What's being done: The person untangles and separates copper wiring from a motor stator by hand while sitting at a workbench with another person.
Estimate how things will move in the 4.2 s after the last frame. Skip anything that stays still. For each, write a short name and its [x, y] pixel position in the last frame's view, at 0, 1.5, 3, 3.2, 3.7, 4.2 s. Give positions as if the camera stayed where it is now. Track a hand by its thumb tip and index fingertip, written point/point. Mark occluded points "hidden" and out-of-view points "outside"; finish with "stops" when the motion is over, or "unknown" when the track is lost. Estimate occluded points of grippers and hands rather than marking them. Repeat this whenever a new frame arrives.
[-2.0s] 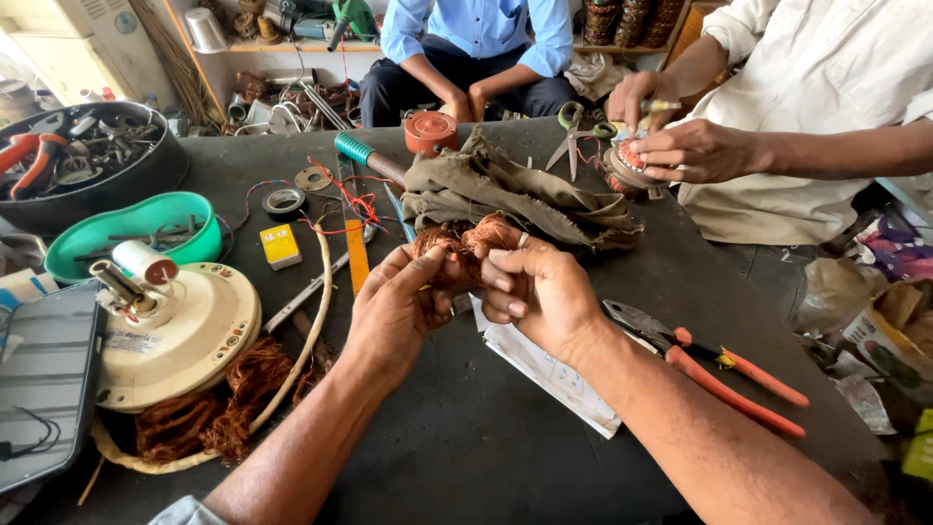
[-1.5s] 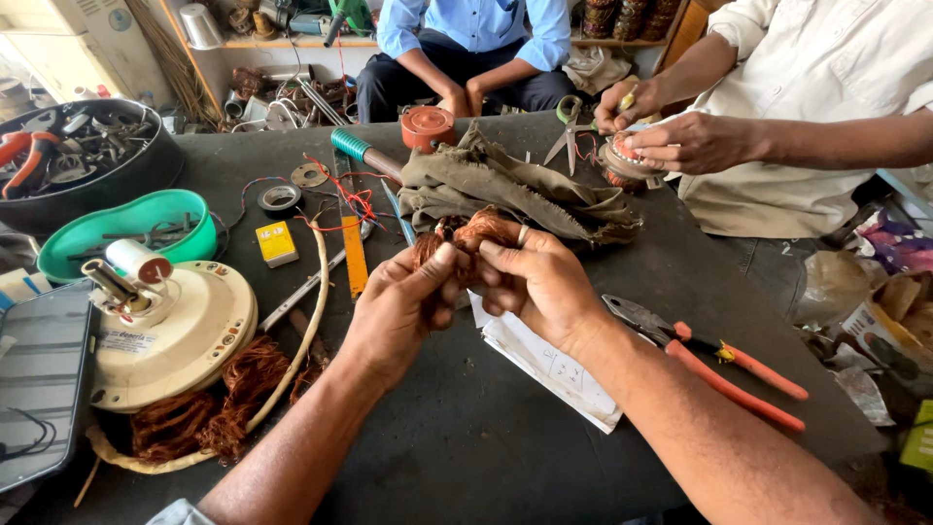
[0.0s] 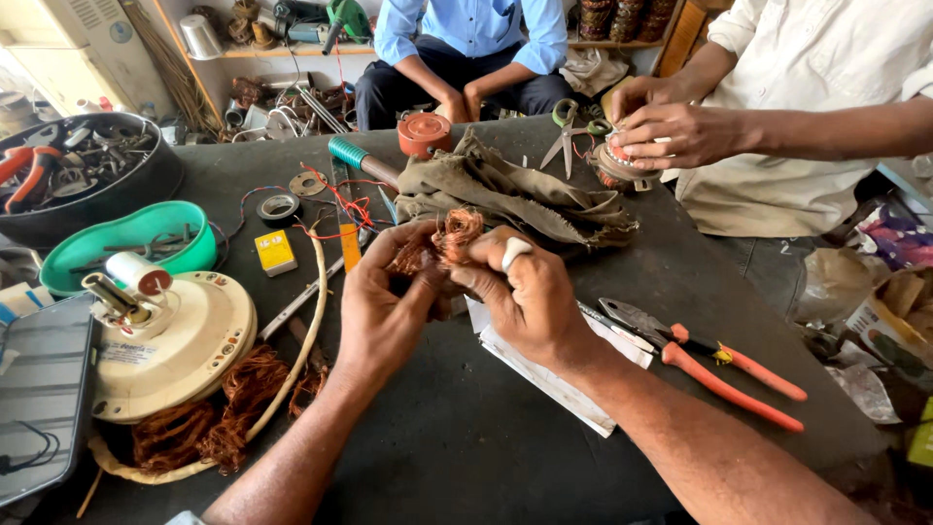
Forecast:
bundle of copper wire: [442, 245] [413, 233] [432, 242] [442, 243] stops
left hand: [442, 262]/[438, 226] [417, 250]/[404, 243] [432, 256]/[431, 250] [430, 259]/[440, 263] [438, 266]/[447, 271] [426, 256]/[432, 258]
right hand: [456, 269]/[464, 260] [445, 252]/[457, 241] [452, 271]/[455, 269] [486, 237]/[489, 200] [476, 236]/[480, 229] [516, 213]/[489, 225]

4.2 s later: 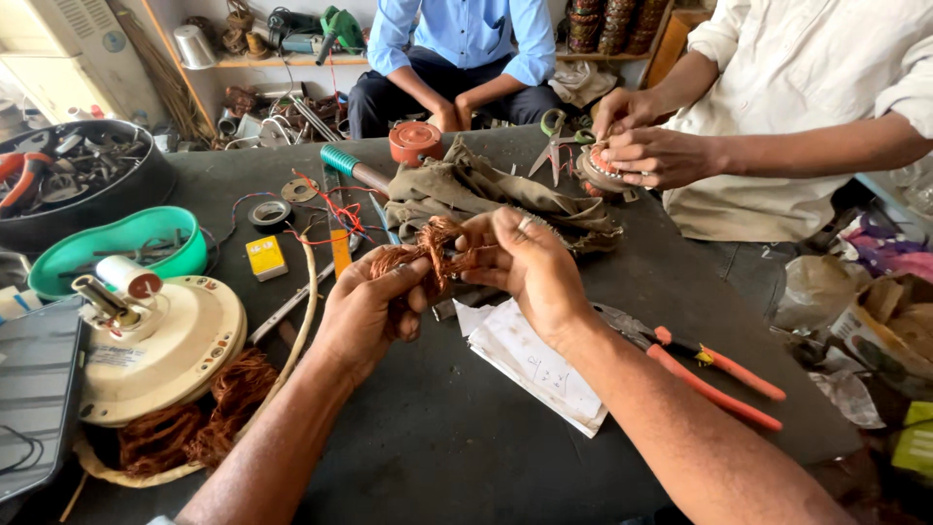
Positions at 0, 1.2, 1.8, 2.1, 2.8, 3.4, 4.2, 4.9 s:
bundle of copper wire: [429, 254] [440, 243] stops
left hand: [416, 263]/[421, 265] [430, 274]/[445, 257] [437, 278]/[451, 251] [412, 264]/[435, 256] [428, 272]/[436, 251] [414, 270]/[427, 247] [414, 274]/[426, 250] [431, 272]/[429, 247]
right hand: [502, 220]/[477, 232] [462, 264]/[458, 267] [467, 253]/[467, 254] [490, 242]/[478, 245] [475, 253]/[470, 257] [463, 264]/[454, 264] [458, 267]/[458, 270] [469, 257]/[462, 261]

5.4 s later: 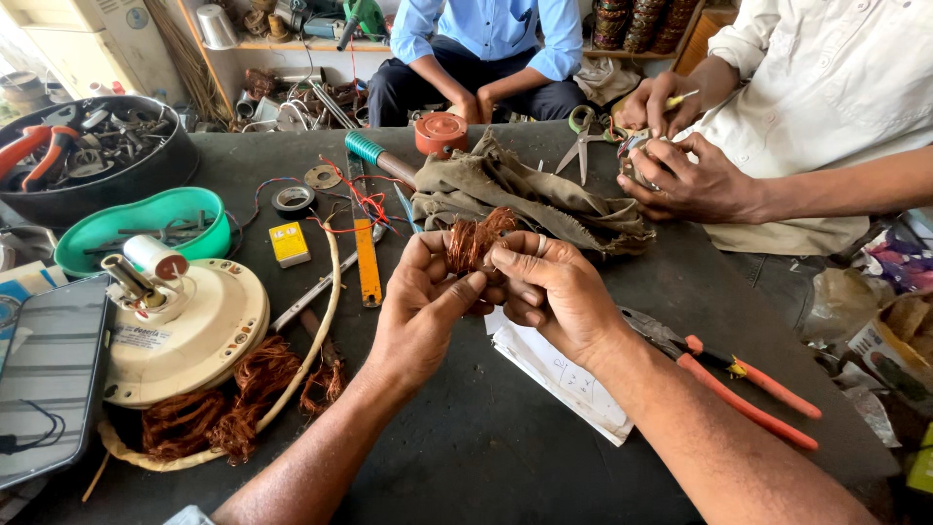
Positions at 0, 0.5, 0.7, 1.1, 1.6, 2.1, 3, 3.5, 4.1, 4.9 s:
left hand: [477, 274]/[471, 246] [451, 260]/[461, 257] [446, 256]/[464, 257] [446, 255]/[464, 254] [456, 262]/[462, 256] [433, 247]/[446, 253] [453, 271]/[464, 257] [485, 302]/[472, 272] [451, 282]/[460, 281] [451, 283]/[461, 276]
right hand: [509, 249]/[500, 257] [529, 237]/[520, 249] [530, 230]/[517, 253] [522, 239]/[519, 245] [503, 256]/[501, 260] [512, 246]/[504, 263] [523, 247]/[529, 269] [517, 249]/[508, 263] [506, 267]/[499, 272] [502, 259]/[491, 270]

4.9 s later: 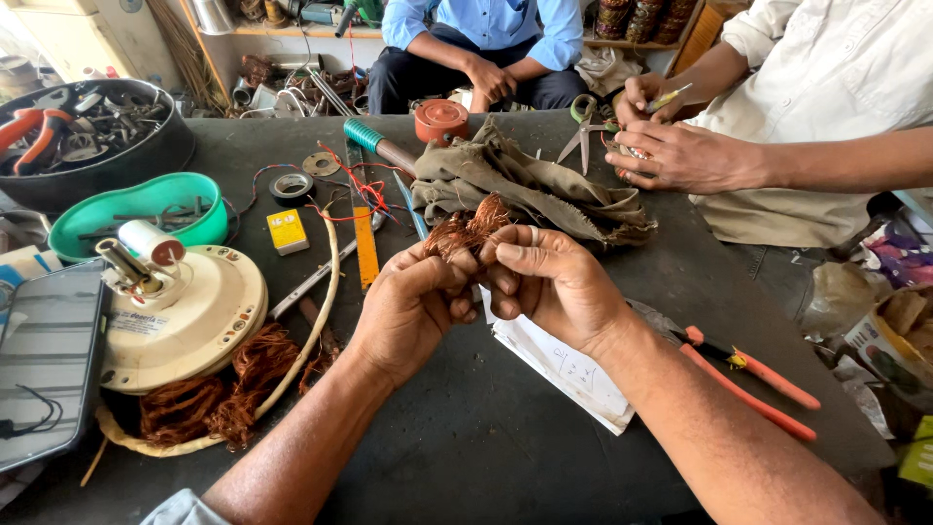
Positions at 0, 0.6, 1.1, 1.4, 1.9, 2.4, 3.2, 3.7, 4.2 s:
left hand: [456, 269]/[466, 262] [467, 292]/[473, 268] [456, 258]/[468, 259] [450, 272]/[462, 251] [466, 267]/[483, 239] [461, 263]/[476, 238] [476, 270]/[487, 232] [485, 277]/[482, 238] [487, 277]/[479, 241]
right hand: [509, 245]/[497, 257] [544, 231]/[537, 253] [516, 263]/[508, 263] [517, 275]/[511, 276] [506, 253]/[498, 251] [513, 241]/[504, 251] [516, 251]/[505, 254] [525, 241]/[512, 244] [505, 259]/[504, 255]

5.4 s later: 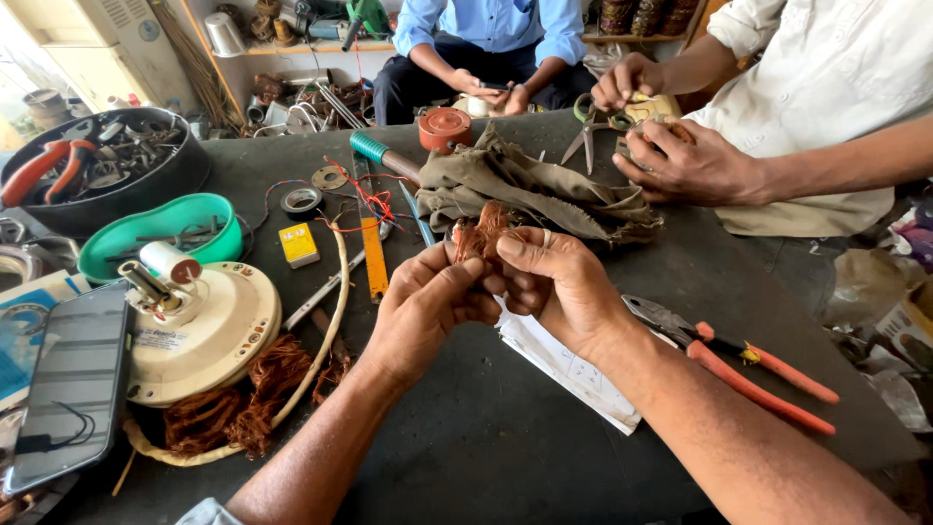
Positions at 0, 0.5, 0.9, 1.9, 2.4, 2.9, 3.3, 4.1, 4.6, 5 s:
left hand: [466, 262]/[484, 267] [457, 249]/[476, 265] [432, 237]/[461, 247] [471, 272]/[475, 246] [449, 268]/[464, 247] [459, 268]/[472, 242] [478, 273]/[481, 256] [456, 260]/[474, 262] [444, 255]/[470, 253] [453, 254]/[459, 249]
right hand: [510, 241]/[508, 254] [515, 236]/[515, 252] [541, 237]/[539, 260] [511, 262]/[504, 260] [531, 266]/[515, 273] [534, 263]/[521, 273] [516, 245]/[510, 262] [524, 248]/[519, 249] [517, 242]/[525, 263] [507, 256]/[494, 258]

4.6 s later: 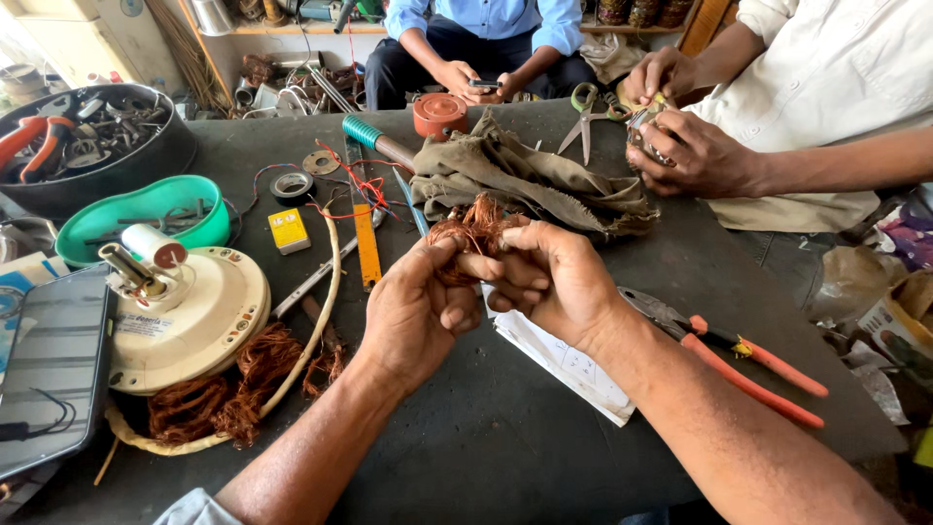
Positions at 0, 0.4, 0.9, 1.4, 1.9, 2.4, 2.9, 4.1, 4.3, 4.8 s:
left hand: [440, 241]/[467, 239] [449, 241]/[455, 235] [456, 237]/[456, 243] [447, 231]/[448, 248] [448, 238]/[456, 232] [450, 246]/[456, 234] [433, 240]/[454, 222] [466, 257]/[469, 226] [472, 259]/[470, 228] [481, 262]/[494, 274]
right hand: [515, 229]/[523, 251] [504, 244]/[492, 245] [485, 273]/[492, 276] [530, 249]/[525, 262] [483, 277]/[486, 266] [500, 255]/[498, 255] [523, 244]/[519, 251] [520, 232]/[507, 249] [508, 225]/[486, 242] [524, 201]/[533, 254]

